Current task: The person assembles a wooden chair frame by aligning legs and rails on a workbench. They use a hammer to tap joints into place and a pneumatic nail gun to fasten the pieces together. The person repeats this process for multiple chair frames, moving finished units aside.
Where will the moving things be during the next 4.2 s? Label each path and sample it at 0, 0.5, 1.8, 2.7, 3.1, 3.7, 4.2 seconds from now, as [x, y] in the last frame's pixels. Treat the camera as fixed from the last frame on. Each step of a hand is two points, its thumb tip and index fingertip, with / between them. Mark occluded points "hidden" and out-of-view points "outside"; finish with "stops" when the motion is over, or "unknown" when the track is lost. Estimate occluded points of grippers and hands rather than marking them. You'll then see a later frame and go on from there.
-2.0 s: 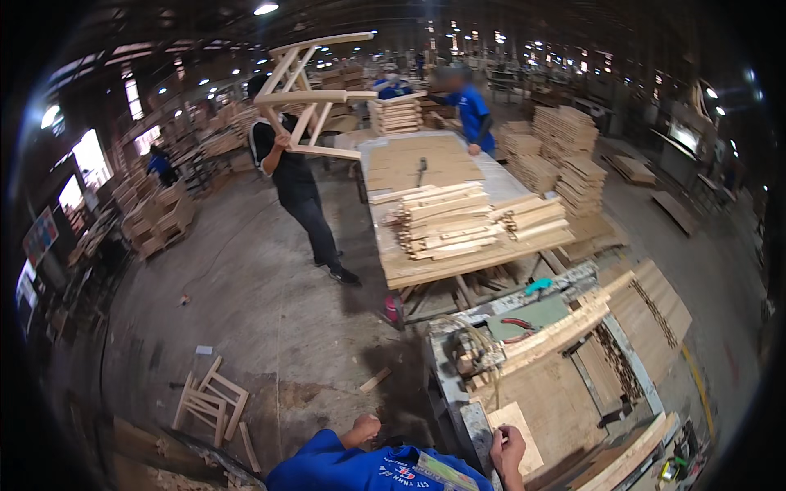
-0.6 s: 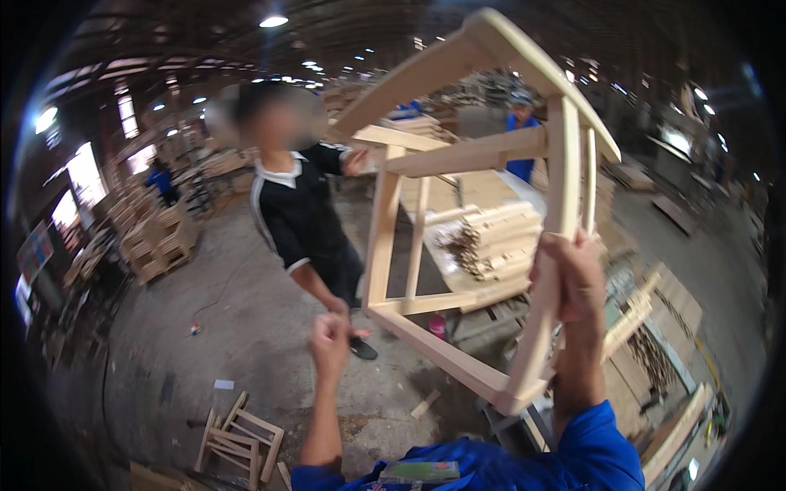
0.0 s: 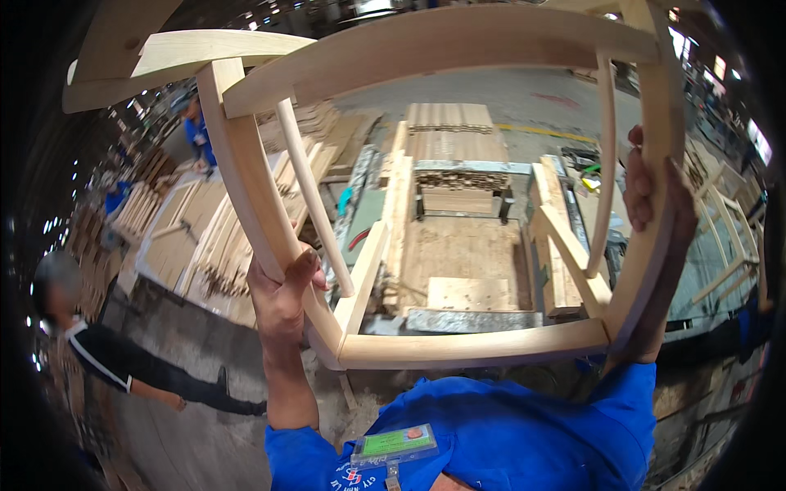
wooden chair frame: [430, 184] [475, 163] [464, 210] [459, 236] stops
left hand: [310, 254]/[293, 227] [392, 176]/[379, 176] [412, 201]/[405, 199] [430, 281]/[421, 297] [369, 281]/[362, 259] [431, 267]/[427, 254] [438, 276]/[433, 280]
right hand: [673, 153]/[631, 131] [614, 142]/[594, 142] [513, 215]/[518, 207] [440, 276]/[443, 290] [441, 281]/[444, 294] [441, 282]/[444, 295] [442, 279]/[441, 287]

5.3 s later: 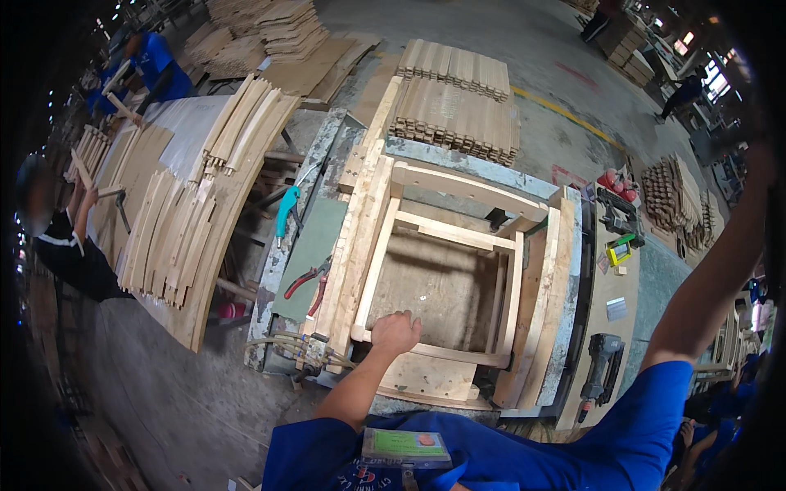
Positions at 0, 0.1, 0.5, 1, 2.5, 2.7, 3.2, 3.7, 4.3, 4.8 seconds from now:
grey pneumatic nail gun: [602, 366] [602, 366] [602, 366] [602, 366] [573, 338] [528, 337] [508, 341] [520, 322] [531, 257] [554, 255]
metal hammer: hidden hidden [496, 121] [450, 180] hidden hidden hidden hidden hidden hidden
left hand: [418, 320]/[407, 321] [417, 320]/[404, 323] [414, 334]/[402, 335] [409, 320]/[398, 316] [514, 368]/[512, 362] [530, 350]/[535, 349] [513, 345]/[531, 349] [518, 328]/[528, 334] [524, 265]/[528, 274] [535, 258]/[525, 257]

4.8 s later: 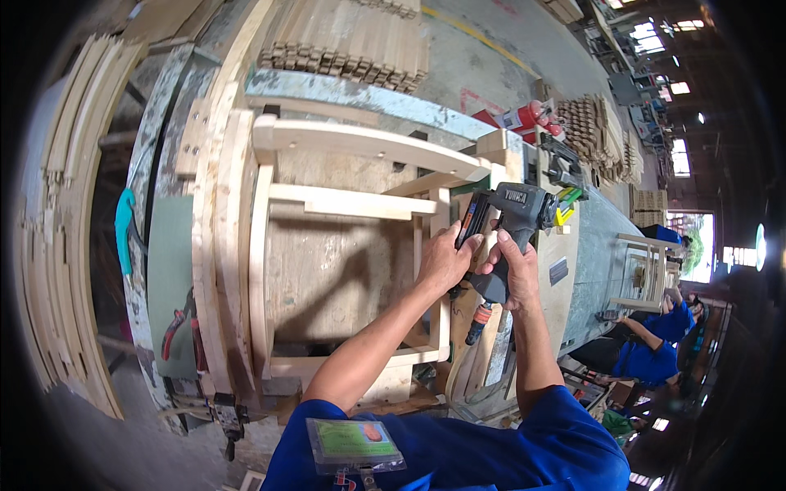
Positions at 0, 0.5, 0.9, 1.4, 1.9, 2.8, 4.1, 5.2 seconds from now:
grey pneumatic nail gun: [504, 233] [499, 229] [475, 228] [446, 238] [294, 205] [323, 200] [316, 334] [538, 342]
left hand: [477, 235]/[460, 227] [473, 222]/[455, 200] [448, 221]/[440, 195] [412, 226]/[402, 203] [267, 234]/[272, 210] [312, 234]/[324, 228] [298, 353]/[308, 349] [201, 405]/[171, 395]
right hand: [502, 229]/[493, 235] [489, 234]/[486, 229] [457, 238]/[449, 244] [422, 259]/[424, 250] [331, 235]/[315, 197] [320, 218]/[321, 217] [328, 296]/[312, 322] [542, 340]/[525, 333]

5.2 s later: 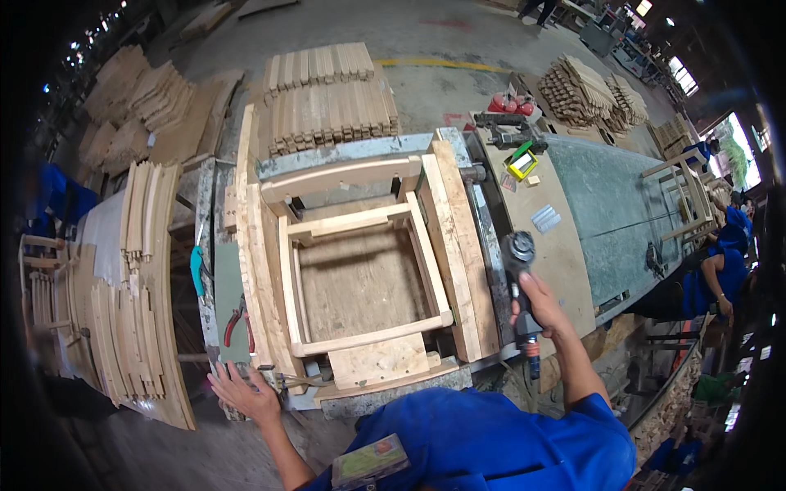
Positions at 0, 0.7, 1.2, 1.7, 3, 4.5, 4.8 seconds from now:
wooden chair frame: [359, 260] [358, 267] [361, 257] [346, 208] [681, 199] [661, 206] [661, 206]
grey pneumatic nail gun: [522, 280] [555, 289] [555, 289] [555, 289] [555, 289] [556, 281] [568, 283]
left hand: [250, 372]/[228, 364] [305, 290]/[305, 264] [298, 284]/[300, 249] [210, 315]/[172, 262] [656, 276]/[655, 264] [500, 341]/[491, 331] [497, 352]/[486, 334]
right hand: [519, 274]/[512, 278] [475, 295]/[484, 279] [430, 279]/[432, 272] [500, 302]/[510, 271] [681, 324]/[683, 326] [533, 296]/[552, 271] [568, 287]/[568, 277]

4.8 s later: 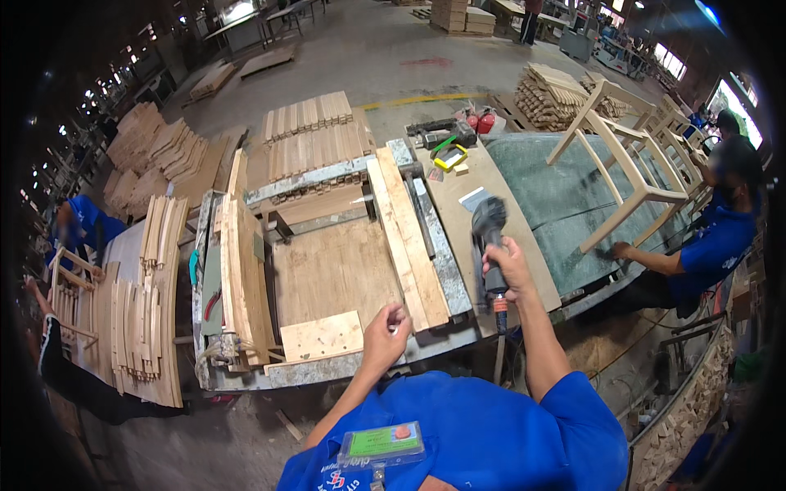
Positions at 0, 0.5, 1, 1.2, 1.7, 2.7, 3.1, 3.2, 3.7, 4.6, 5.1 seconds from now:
grey pneumatic nail gun: [490, 245] [490, 242] [500, 226] [491, 220] [563, 248] [604, 335] [597, 298] [596, 279] [590, 255] [579, 242] [576, 241]
strip of nails: hidden hidden hidden hidden hidden [475, 196] [460, 225] [468, 228] [541, 230] [546, 230] [544, 214]
left hand: [415, 319]/[405, 303] [463, 305]/[435, 271] [474, 285]/[443, 271] [470, 283]/[437, 270] [457, 275]/[449, 275] [472, 204]/[466, 205] [460, 231]/[454, 234] [467, 234]/[461, 238] [538, 233]/[531, 236] [547, 234]/[537, 234] [545, 215]/[543, 226]
right hand: [489, 249]/[493, 242] [513, 250]/[497, 256] [525, 228]/[509, 241] [518, 223]/[502, 233] [561, 249]/[557, 241] [602, 333]/[603, 321] [593, 296]/[592, 284] [589, 280]/[589, 272] [592, 254]/[587, 238] [578, 243]/[570, 226] [581, 245]/[567, 224]

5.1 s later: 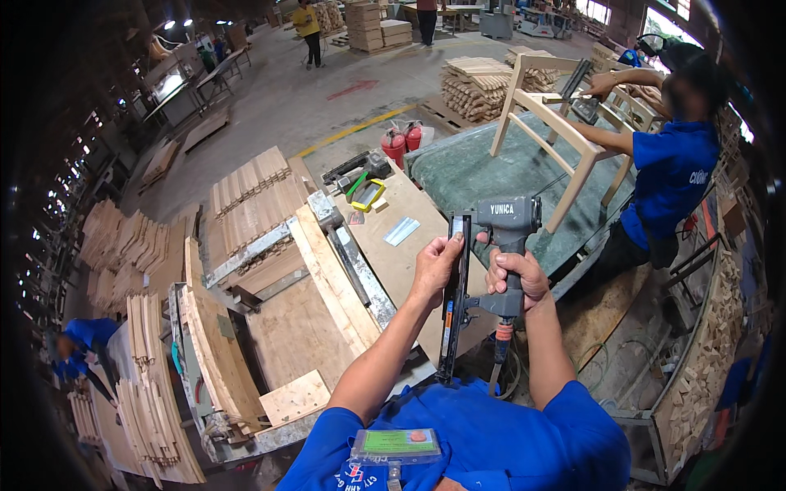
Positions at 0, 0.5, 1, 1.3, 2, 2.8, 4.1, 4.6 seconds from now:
grey pneumatic nail gun: [494, 255] [482, 269] [459, 309] [435, 295] [431, 272] [433, 266] hidden hidden
left hand: [459, 234]/[462, 246] [449, 248]/[452, 265] [444, 318]/[452, 319] [409, 277]/[421, 290] [409, 258]/[416, 267] [331, 469]/[337, 467] outside outside
right hand: [500, 258]/[482, 238] [493, 271]/[472, 256] [474, 306]/[449, 301] [455, 271]/[459, 247] [474, 265]/[480, 244] [431, 283]/[436, 261] [336, 471]/[340, 460] outside

